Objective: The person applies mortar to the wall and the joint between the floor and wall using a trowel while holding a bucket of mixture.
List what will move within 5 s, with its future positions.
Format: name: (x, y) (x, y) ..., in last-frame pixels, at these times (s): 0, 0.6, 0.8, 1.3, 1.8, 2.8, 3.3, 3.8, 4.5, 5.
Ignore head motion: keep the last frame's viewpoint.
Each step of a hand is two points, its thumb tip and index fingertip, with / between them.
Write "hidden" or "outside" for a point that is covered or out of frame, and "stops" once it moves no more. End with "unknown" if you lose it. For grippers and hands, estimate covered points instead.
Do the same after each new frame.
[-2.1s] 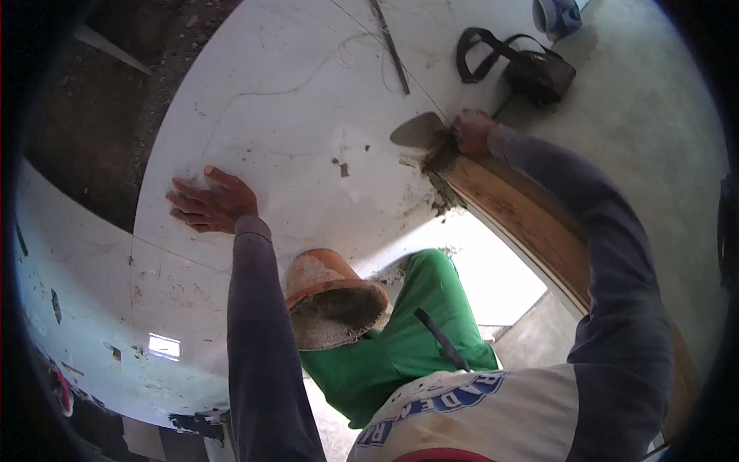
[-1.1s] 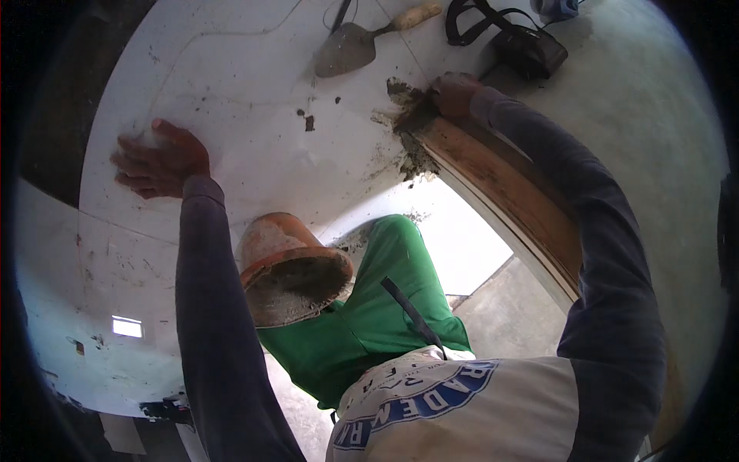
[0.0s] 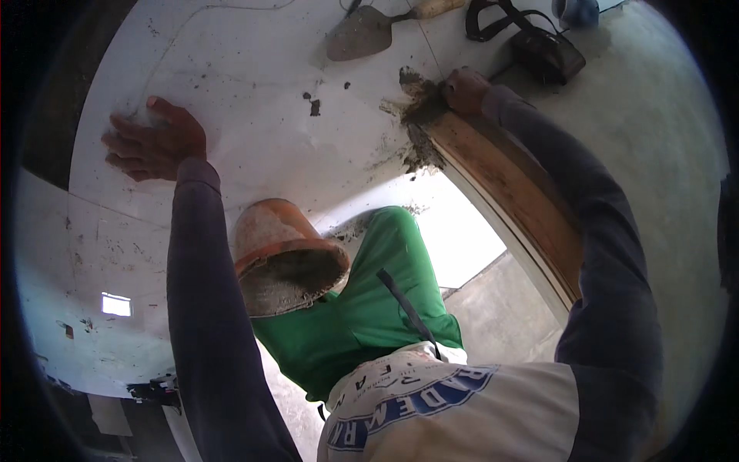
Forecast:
steel trowel with wooden handle: (385, 23) (385, 23) (385, 23) (385, 23) (385, 23) (385, 23) (385, 23) (385, 23) (425, 49) (485, 101)
right hand: (444, 88)/(451, 87) (445, 84)/(451, 84) (448, 75)/(453, 81) (450, 91)/(451, 86) (449, 76)/(454, 77) (449, 84)/(451, 83) (447, 83)/(453, 83) (454, 91)/(459, 86) (467, 50)/(459, 40) (507, 100)/(516, 105)

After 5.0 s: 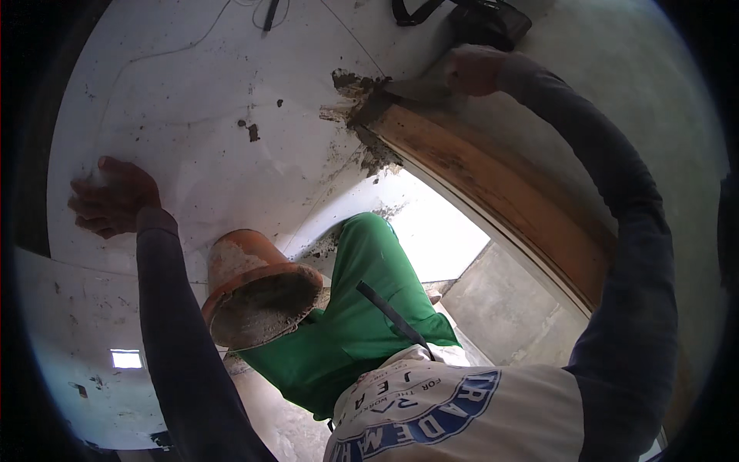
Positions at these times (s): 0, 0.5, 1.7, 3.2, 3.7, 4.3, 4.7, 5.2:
steel trowel with wooden handle: (431, 85) (430, 89) (430, 89) (401, 99) (397, 97) (234, 132) (362, 154) (381, 164)
left hand: (106, 153)/(74, 181) (108, 153)/(76, 182) (108, 152)/(76, 180) (109, 150)/(76, 179) (108, 150)/(77, 178) (108, 153)/(76, 180) (102, 152)/(72, 176) (90, 189)/(75, 182)
right hand: (453, 79)/(464, 83) (457, 85)/(458, 78) (461, 94)/(460, 79) (447, 87)/(455, 87) (420, 94)/(425, 90) (257, 171)/(265, 165) (346, 179)/(352, 180) (378, 187)/(380, 188)

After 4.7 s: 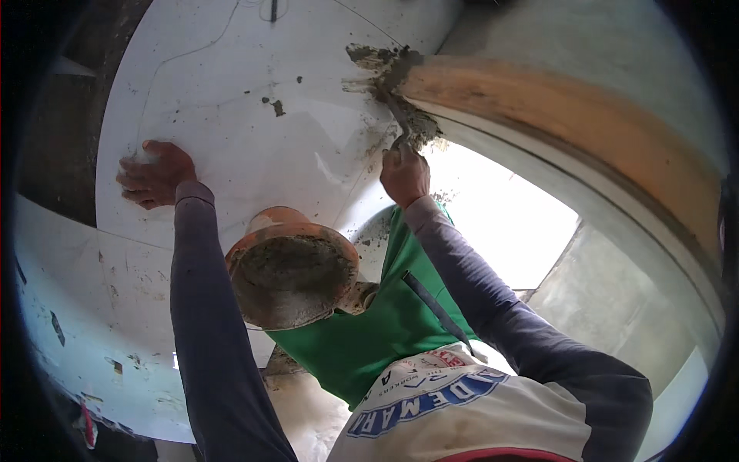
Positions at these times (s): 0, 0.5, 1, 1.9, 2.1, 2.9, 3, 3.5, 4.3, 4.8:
steel trowel with wooden handle: (403, 132) (428, 145) (433, 137) (453, 153) (439, 128) (476, 86) (475, 81) (456, 112) (480, 79) (451, 128)
left hand: (149, 141)/(122, 161) (142, 179)/(128, 175) (248, 311)/(238, 306) (295, 321)/(265, 324) stops
right hand: (387, 157)/(395, 159) (426, 166)/(428, 167) (433, 163)/(435, 162) (463, 165)/(451, 166) (452, 138)/(438, 140) (485, 92)/(475, 96) (489, 89)/(479, 93) (469, 122)/(458, 127) (491, 93)/(481, 97) (463, 135)/(451, 139)

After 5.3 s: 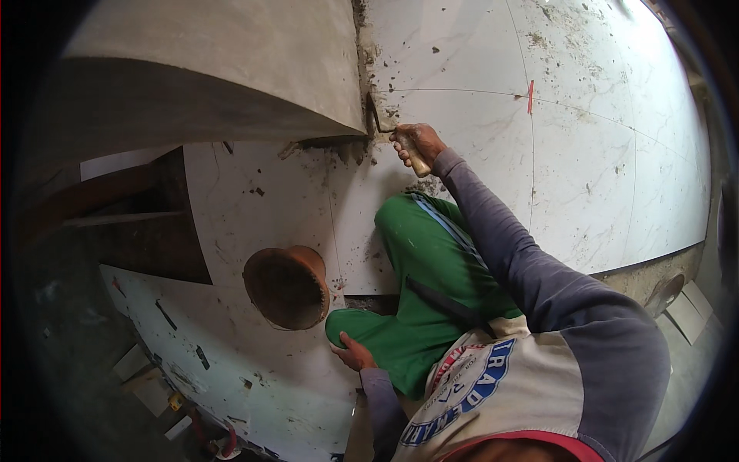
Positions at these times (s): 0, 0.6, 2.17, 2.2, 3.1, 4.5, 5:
steel trowel with wooden handle: (382, 129) (382, 123) (420, 155) (420, 155) (420, 114) (381, 137) (378, 138)
right hand: (399, 122)/(394, 136) (399, 119)/(395, 132) (461, 83)/(462, 84) (478, 92)/(478, 94) (430, 119)/(425, 125) (387, 137)/(386, 145) (387, 138)/(383, 144)

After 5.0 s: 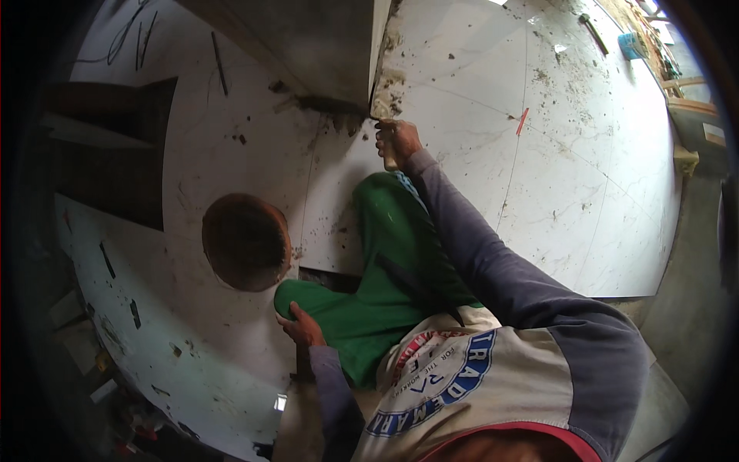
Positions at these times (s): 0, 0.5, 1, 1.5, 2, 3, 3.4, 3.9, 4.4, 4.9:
steel trowel with wooden handle: (375, 118) (377, 113) (445, 153) (446, 111) outside (411, 19) (396, 42) (395, 32) (384, 70) (422, 129)
left hand: (292, 303)/(277, 312) (290, 301)/(277, 309) (293, 298)/(274, 307) (362, 169)/(332, 167) (386, 149)/(330, 168) (388, 143)/(329, 160) (388, 140)/(327, 157) (387, 141)/(325, 156) (387, 143)/(325, 154) (386, 135)/(325, 154)
right hand: (385, 118)/(379, 124) (389, 115)/(385, 122) (454, 174)/(458, 168) (463, 117)/(459, 125) outside (426, 24)/(430, 42) (411, 46)/(411, 63) (409, 39)/(407, 55) (399, 78)/(392, 92) (443, 148)/(446, 149)

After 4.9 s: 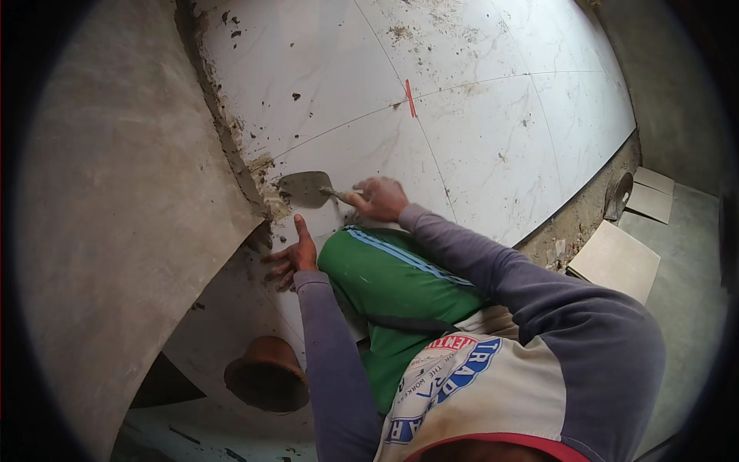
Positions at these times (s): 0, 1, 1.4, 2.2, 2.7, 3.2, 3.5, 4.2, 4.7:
right hand: (352, 193)/(358, 187) (376, 121)/(380, 103) (374, 125)/(381, 123) (369, 124)/(375, 126) (382, 123)/(388, 111) (388, 127)/(405, 99) (387, 128)/(404, 99) (383, 130)/(398, 121) (292, 288)/(274, 283)

